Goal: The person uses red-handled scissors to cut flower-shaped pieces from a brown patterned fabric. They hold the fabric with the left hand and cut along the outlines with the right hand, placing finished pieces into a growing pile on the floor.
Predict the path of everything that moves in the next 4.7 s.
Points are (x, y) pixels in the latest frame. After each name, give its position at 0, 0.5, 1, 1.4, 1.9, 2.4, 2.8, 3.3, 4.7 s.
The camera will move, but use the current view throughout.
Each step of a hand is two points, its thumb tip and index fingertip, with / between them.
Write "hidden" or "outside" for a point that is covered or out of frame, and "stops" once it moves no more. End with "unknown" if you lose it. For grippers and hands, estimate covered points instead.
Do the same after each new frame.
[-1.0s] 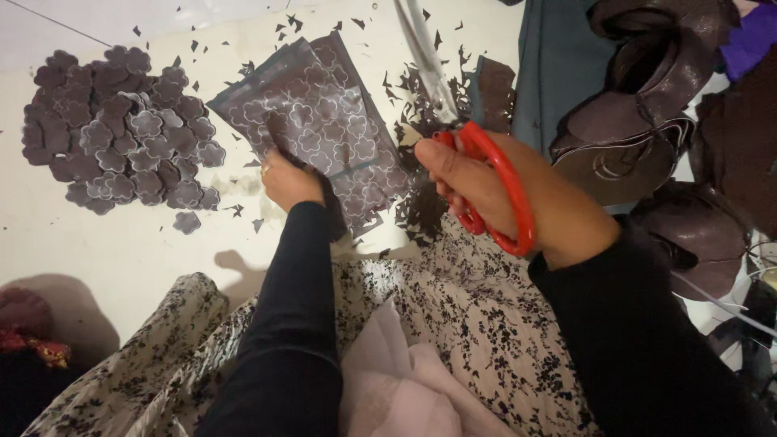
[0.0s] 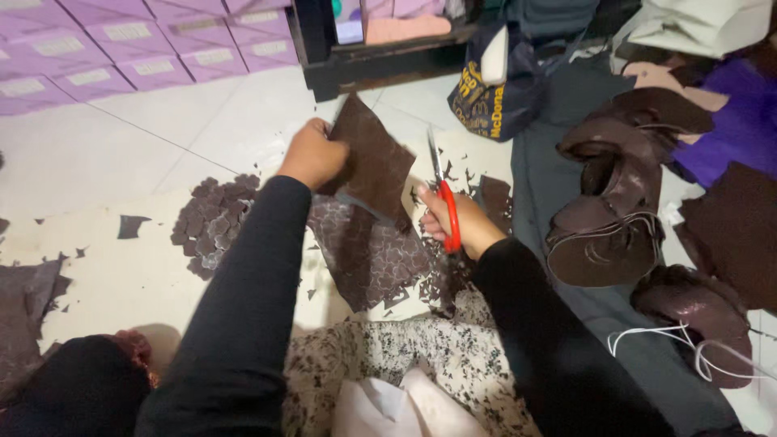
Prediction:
red-handled scissors: (444, 192) (478, 155) (499, 163) (474, 170) (478, 167) (468, 167) (379, 213) (390, 205) (379, 209)
brown fabric sheet with flower outlines: (370, 158) (361, 153) (359, 141) (343, 232) (284, 95) (309, 101) (220, 81) (265, 85) (231, 97)
left hand: (346, 139)/(339, 130) (313, 162)/(325, 127) (199, 100)/(304, 102) (248, 137)/(341, 168) (298, 119)/(333, 116) (331, 137)/(357, 129) (273, 101)/(303, 76) (313, 118)/(345, 99) (286, 120)/(318, 100)
right hand: (411, 177)/(413, 203) (426, 156)/(442, 149) (436, 152)/(452, 144) (416, 192)/(426, 178) (443, 145)/(422, 155) (403, 167)/(423, 170) (346, 221)/(349, 228) (366, 200)/(359, 220) (354, 206)/(371, 239)

